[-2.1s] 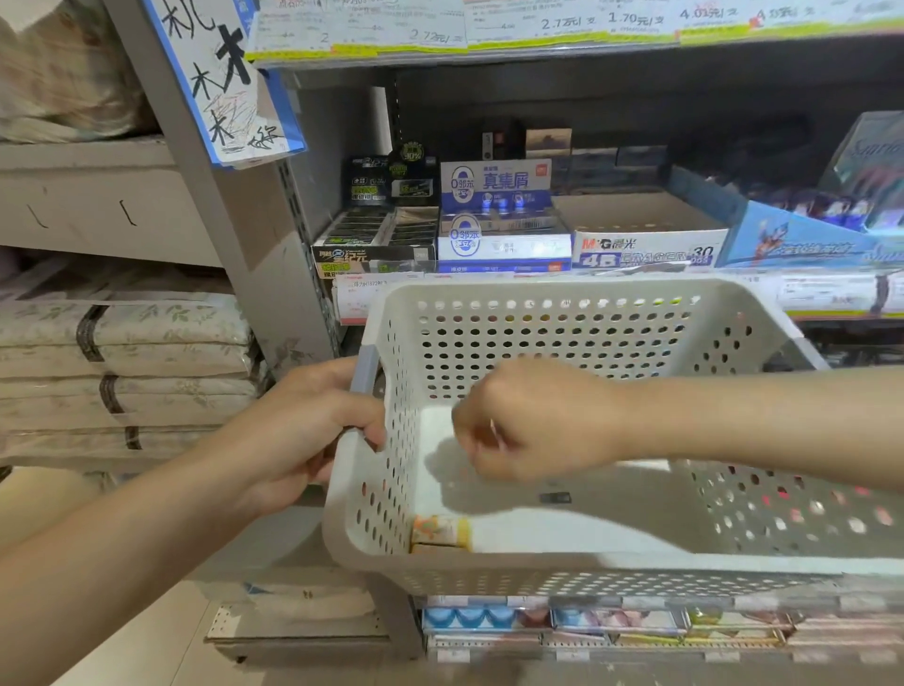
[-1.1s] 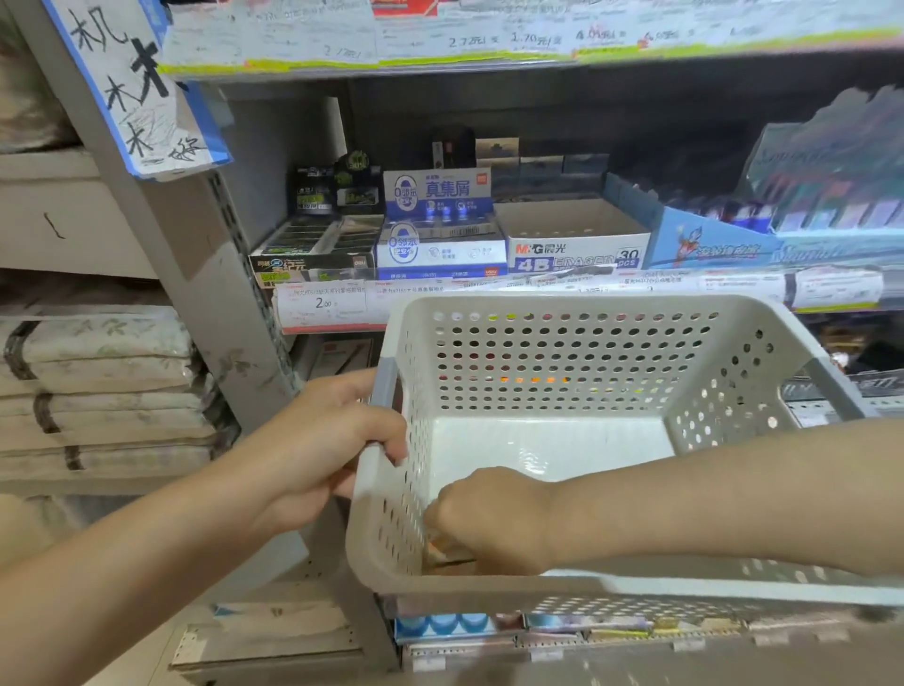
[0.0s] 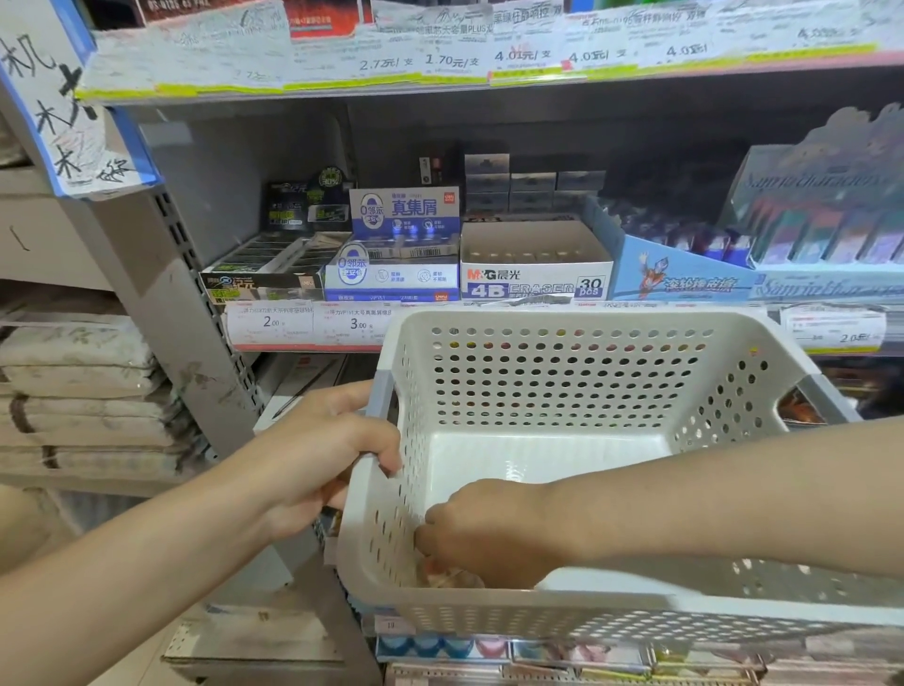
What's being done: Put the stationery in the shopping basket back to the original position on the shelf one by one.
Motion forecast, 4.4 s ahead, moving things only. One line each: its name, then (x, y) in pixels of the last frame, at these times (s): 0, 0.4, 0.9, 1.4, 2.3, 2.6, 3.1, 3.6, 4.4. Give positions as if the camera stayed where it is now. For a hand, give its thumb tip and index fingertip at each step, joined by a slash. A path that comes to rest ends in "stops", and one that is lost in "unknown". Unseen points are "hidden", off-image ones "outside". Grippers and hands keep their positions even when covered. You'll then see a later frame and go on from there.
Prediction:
white perforated plastic basket: (593, 467) (590, 468) (558, 476) (553, 472) (555, 475) (553, 478) (546, 474) (547, 471) (562, 467)
small yellow-orange eraser: (441, 566) (451, 544) (499, 227) hidden hidden hidden hidden hidden hidden
left hand: (393, 480)/(439, 428) (382, 477)/(424, 436) (352, 481)/(395, 431) (343, 484)/(397, 437) (340, 485)/(393, 442) (338, 488)/(389, 441) (332, 482)/(385, 438) (342, 486)/(384, 435) (363, 480)/(405, 429)
right hand: (440, 559)/(431, 550) (461, 558)/(437, 508) (512, 248)/(505, 221) (509, 266)/(488, 243) (501, 257)/(488, 255) (511, 248)/(489, 241) (487, 254)/(476, 249) (482, 233)/(479, 242) (439, 561)/(423, 533)

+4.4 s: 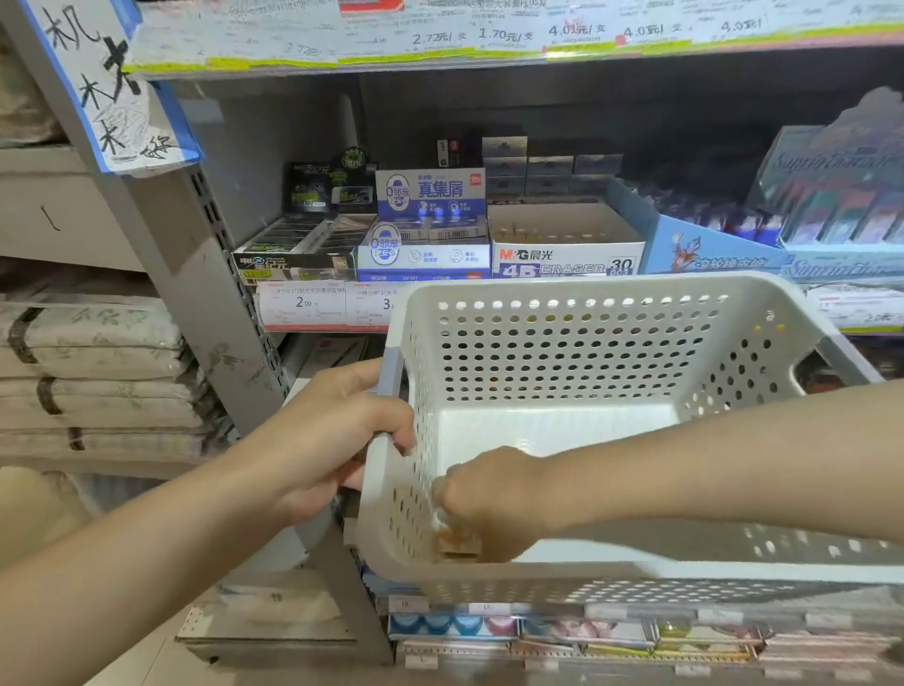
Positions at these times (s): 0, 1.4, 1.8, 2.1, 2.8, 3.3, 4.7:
white perforated plastic basket: (607, 438) (614, 460) (601, 443) (597, 442) (608, 440) (605, 441) (573, 442)
small yellow-orange eraser: (458, 540) (479, 441) (555, 208) (567, 212) hidden hidden hidden
left hand: (412, 453)/(450, 404) (400, 462)/(441, 420) (391, 447)/(424, 407) (396, 451)/(442, 405) (400, 449)/(439, 410) (399, 448)/(439, 412) (367, 444)/(411, 397)
right hand: (474, 534)/(455, 509) (497, 483)/(500, 416) (558, 232)/(567, 206) (562, 232)/(572, 214) (572, 213)/(565, 209) (565, 227)/(542, 230) (549, 197)/(531, 176)

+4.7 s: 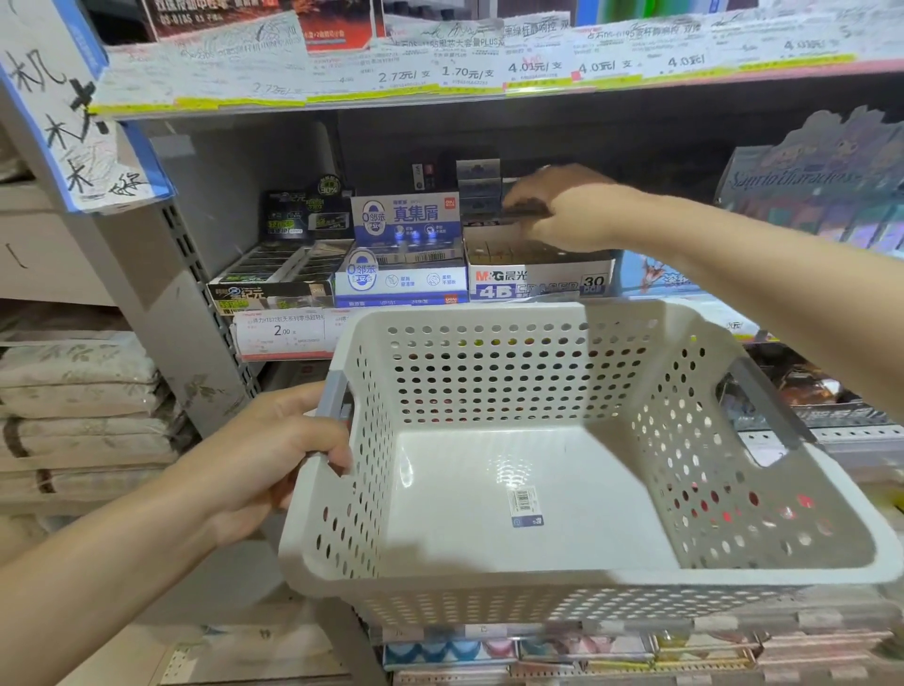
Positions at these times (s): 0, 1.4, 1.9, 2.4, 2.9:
white perforated plastic basket: (554, 460) outside outside outside outside
left hand: (348, 474)/(392, 422) outside outside outside outside
right hand: (521, 218)/(502, 199) outside outside outside outside

